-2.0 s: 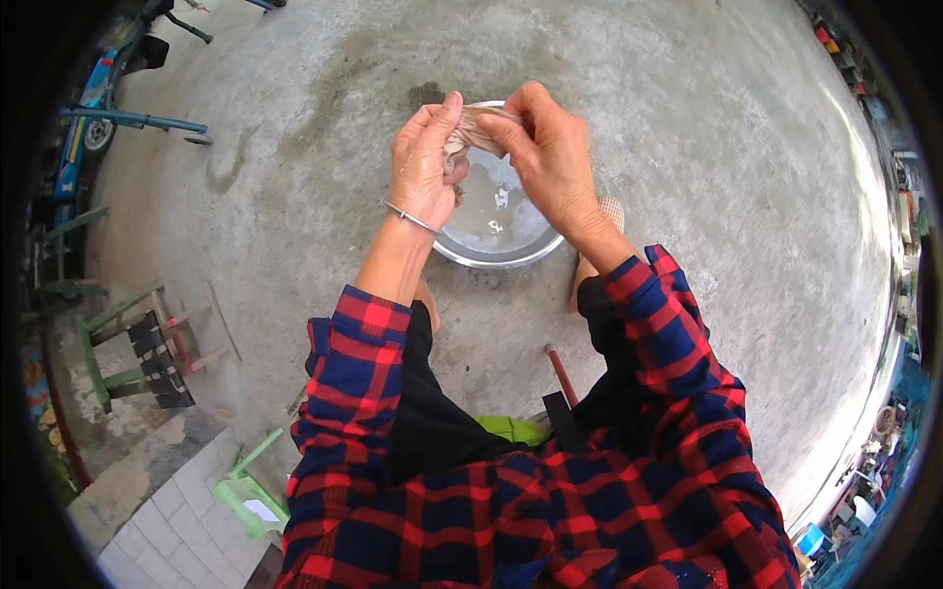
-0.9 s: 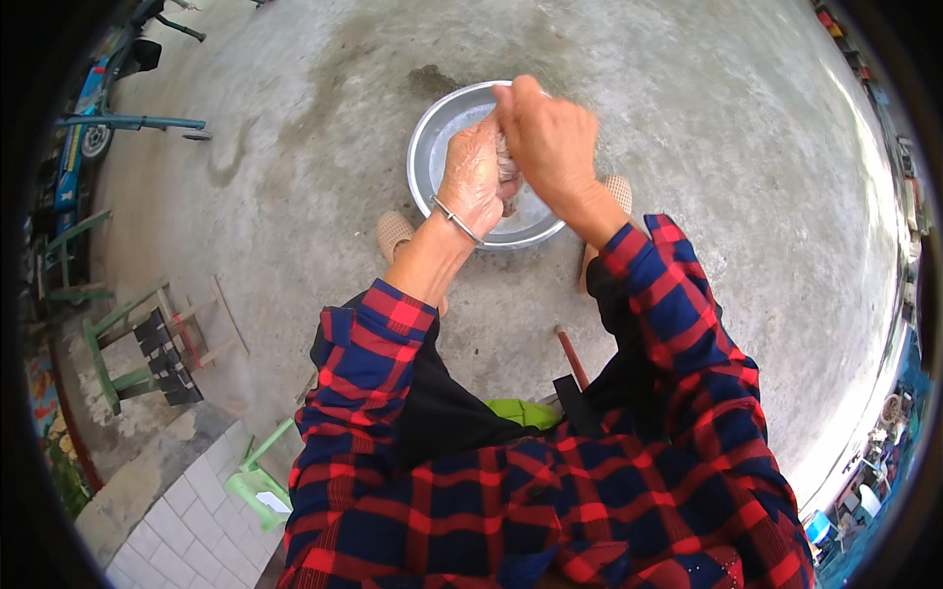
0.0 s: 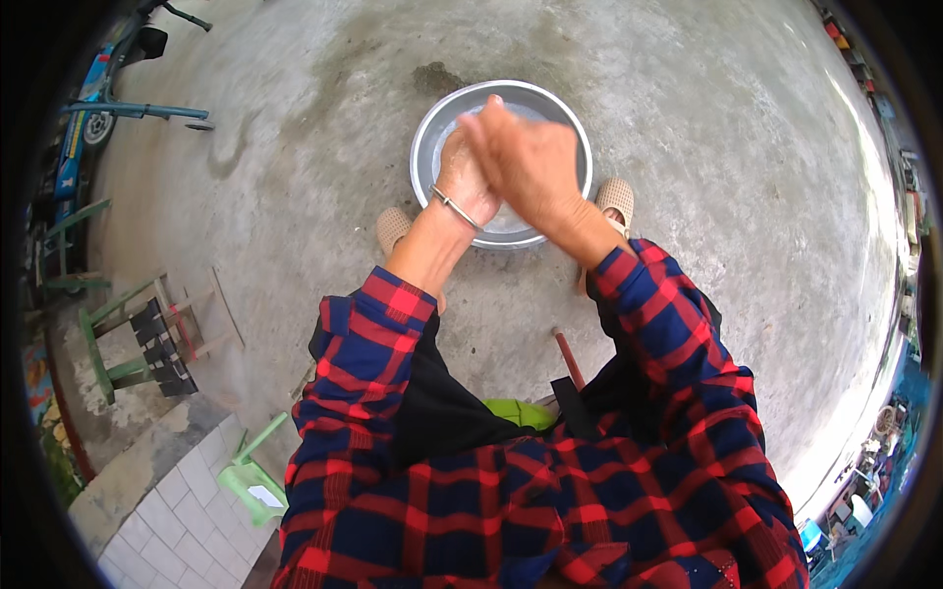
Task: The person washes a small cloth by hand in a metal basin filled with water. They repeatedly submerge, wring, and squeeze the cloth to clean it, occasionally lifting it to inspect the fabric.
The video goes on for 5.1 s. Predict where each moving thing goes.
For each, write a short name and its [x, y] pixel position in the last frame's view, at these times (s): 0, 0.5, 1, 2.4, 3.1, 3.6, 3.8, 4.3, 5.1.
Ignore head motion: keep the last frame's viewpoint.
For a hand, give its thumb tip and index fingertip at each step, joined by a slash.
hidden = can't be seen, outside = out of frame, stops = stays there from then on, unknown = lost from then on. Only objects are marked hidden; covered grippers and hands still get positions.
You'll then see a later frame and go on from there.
small beige stocking cloth: [502, 148] [496, 137] [490, 126] [502, 98] [496, 105] [508, 104] [507, 93] [499, 92] [508, 92]
left hand: [480, 96]/[499, 118] [478, 105]/[503, 117] [457, 71]/[483, 103] [471, 96]/[484, 89] [466, 78]/[483, 75] [478, 78]/[483, 85] [491, 81]/[494, 89] [472, 70]/[474, 73] [475, 79]/[468, 71]
right hand: [460, 123]/[496, 133] [457, 132]/[484, 128] [516, 86]/[508, 125] [552, 67]/[552, 79] [520, 83]/[516, 99] [529, 76]/[526, 85] [524, 82]/[524, 93] [532, 75]/[527, 76] [549, 80]/[535, 52]

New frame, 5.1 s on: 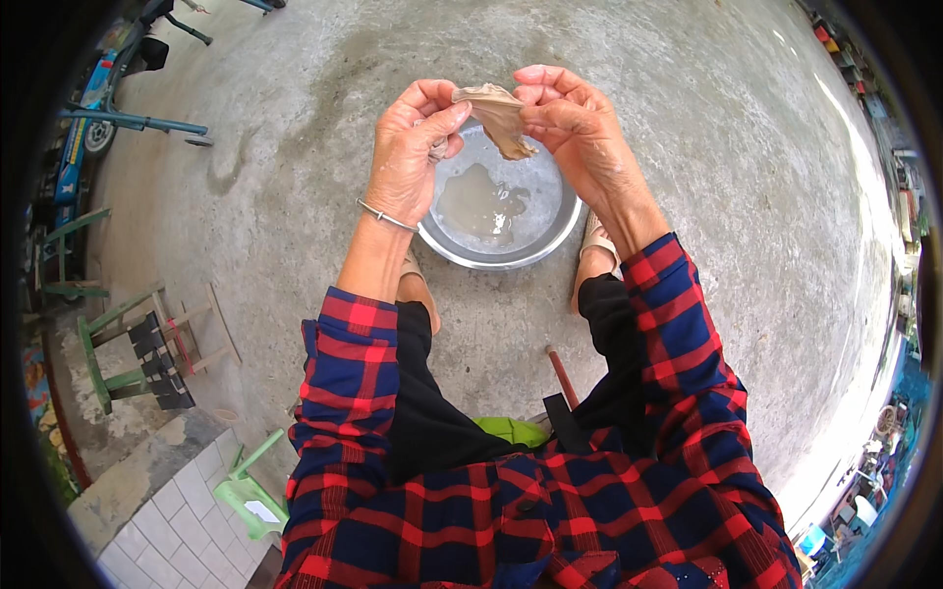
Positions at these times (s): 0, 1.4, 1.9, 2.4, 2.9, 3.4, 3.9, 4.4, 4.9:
left hand: [465, 106]/[458, 97] [469, 111]/[463, 101] [477, 112]/[473, 107] [463, 108]/[463, 110] [466, 113]/[468, 116] [476, 111]/[476, 109] [472, 111]/[474, 108] [471, 112]/[469, 111] [480, 118]/[481, 112]
right hand: [536, 106]/[523, 77] [528, 114]/[523, 115] [524, 112]/[516, 105] [526, 114]/[531, 102] [519, 117]/[527, 115] [515, 122]/[515, 117] [514, 118]/[512, 119] [511, 112]/[512, 118] [522, 112]/[532, 96]

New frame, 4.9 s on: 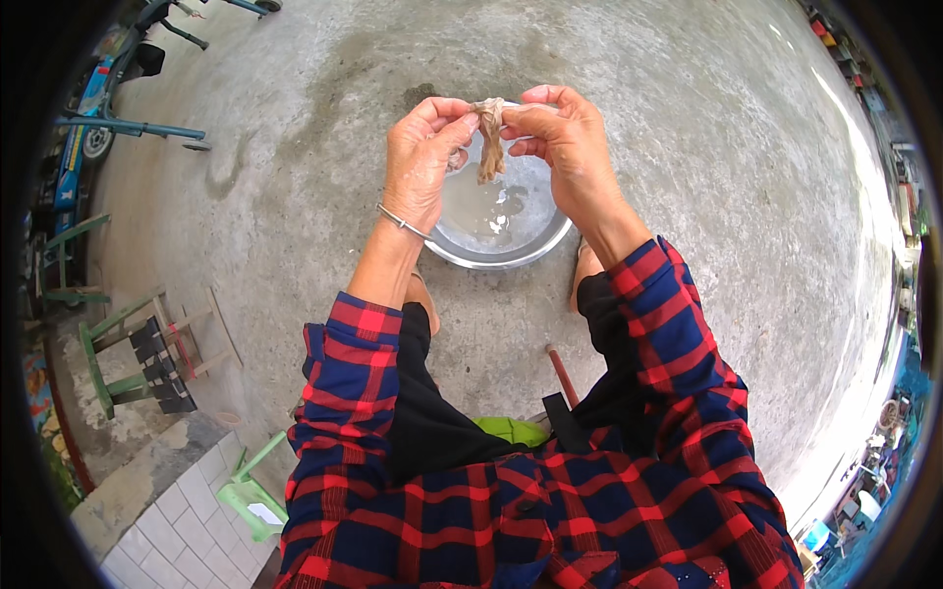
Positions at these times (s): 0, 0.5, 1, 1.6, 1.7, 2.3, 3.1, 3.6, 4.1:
small beige stocking cloth: [489, 135] [493, 138] [486, 135] [476, 113] [475, 113] [480, 117] [486, 126] [490, 138] [496, 148]
left hand: [471, 118]/[472, 113] [476, 122]/[476, 117] [479, 120]/[485, 115] [442, 103]/[441, 97] [438, 100]/[437, 95] [456, 103]/[465, 97] [463, 117]/[471, 103] [471, 126]/[485, 120] [484, 129]/[495, 134]
right hand: [513, 111]/[523, 94] [501, 124]/[514, 99] [498, 124]/[500, 119] [523, 106]/[523, 108] [533, 101]/[531, 103] [526, 94]/[526, 95] [520, 105]/[514, 110] [515, 103]/[509, 111] [525, 109]/[519, 103]

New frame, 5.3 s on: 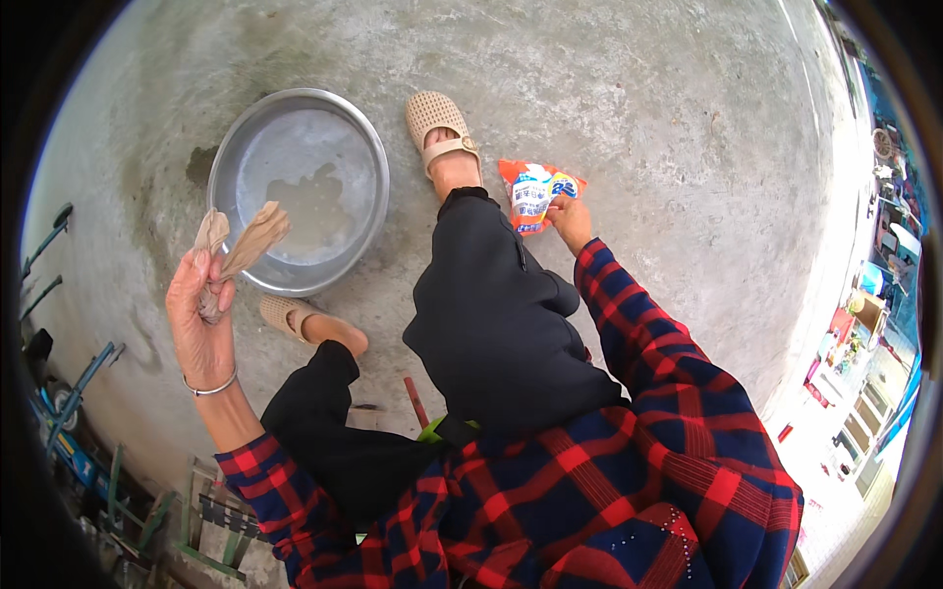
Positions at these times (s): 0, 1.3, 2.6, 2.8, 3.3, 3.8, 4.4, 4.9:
small beige stocking cloth: [236, 247] [237, 257] [175, 293] [174, 307] [167, 302] [163, 308] [151, 319] [153, 326]
left hand: [197, 260]/[205, 259] [212, 267]/[225, 255] [163, 310]/[175, 281] [163, 315]/[177, 290] [157, 313]/[175, 301] [150, 306]/[164, 304] [136, 313]/[148, 311] [133, 311]/[147, 316]
right hand: [549, 210]/[547, 205] [551, 199]/[548, 199] [174, 269]/[197, 246] [163, 283]/[175, 260] [157, 278]/[167, 273] [153, 289]/[163, 290] [143, 302]/[151, 301] [140, 310]/[153, 306]

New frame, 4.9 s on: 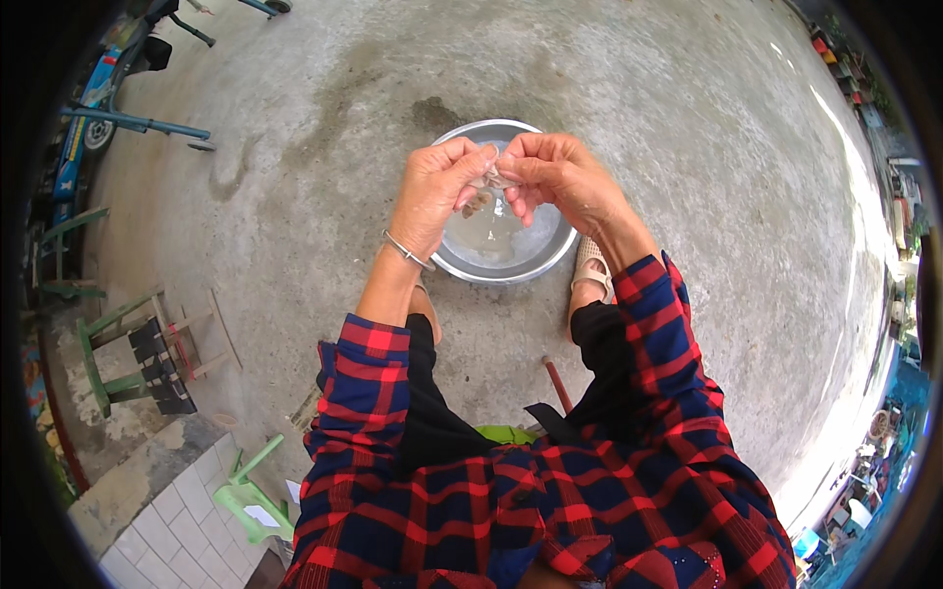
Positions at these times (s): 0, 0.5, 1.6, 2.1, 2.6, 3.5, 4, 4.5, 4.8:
left hand: [488, 154]/[492, 170] [501, 171]/[494, 169] [477, 137]/[493, 175] [478, 144]/[492, 180] [478, 138]/[500, 166] [478, 140]/[491, 175] [480, 141]/[493, 175] [483, 138]/[494, 175] [492, 140]/[506, 172]
right hand: [506, 164]/[508, 173] [520, 168]/[517, 171] [482, 160]/[504, 171] [484, 155]/[508, 170] [484, 162]/[507, 177] [480, 164]/[502, 177] [484, 163]/[506, 174] [494, 165]/[508, 170] [512, 136]/[528, 156]

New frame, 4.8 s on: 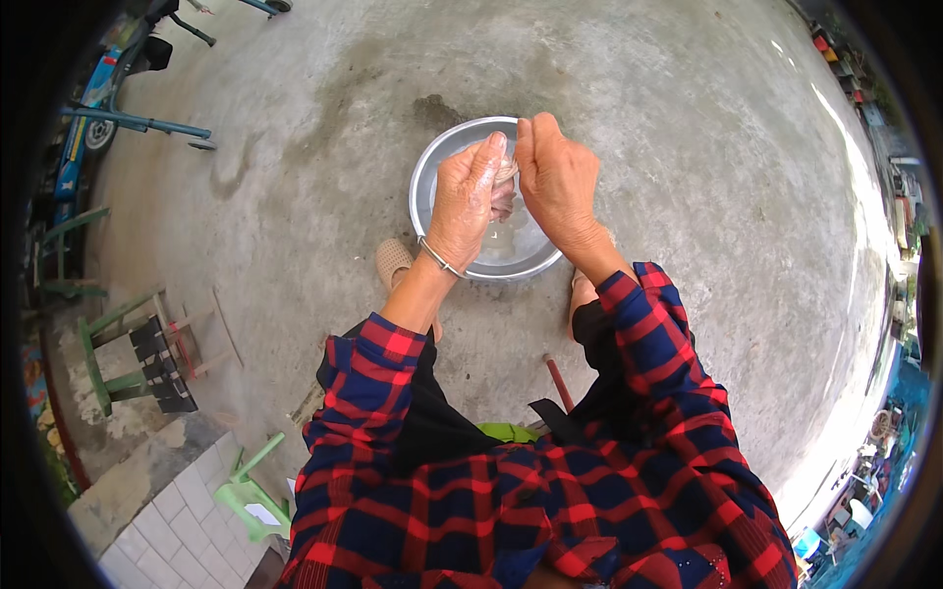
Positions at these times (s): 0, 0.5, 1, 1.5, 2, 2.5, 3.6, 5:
small beige stocking cloth: [504, 180] [500, 142] [493, 147] [480, 164] [503, 214] hidden [500, 144] [486, 211]
left hand: [494, 135]/[508, 167] [479, 132]/[488, 143] [469, 126]/[483, 144] [471, 130]/[486, 153] [501, 153]/[522, 180] [495, 145]/[510, 171] [485, 138]/[501, 155] [488, 138]/[487, 182]
right hand: [514, 131]/[530, 152] [546, 105]/[529, 132] [529, 121]/[523, 125] [485, 161]/[495, 157] [495, 143]/[520, 169] [483, 150]/[512, 171] [529, 122]/[535, 149] [489, 158]/[512, 172]

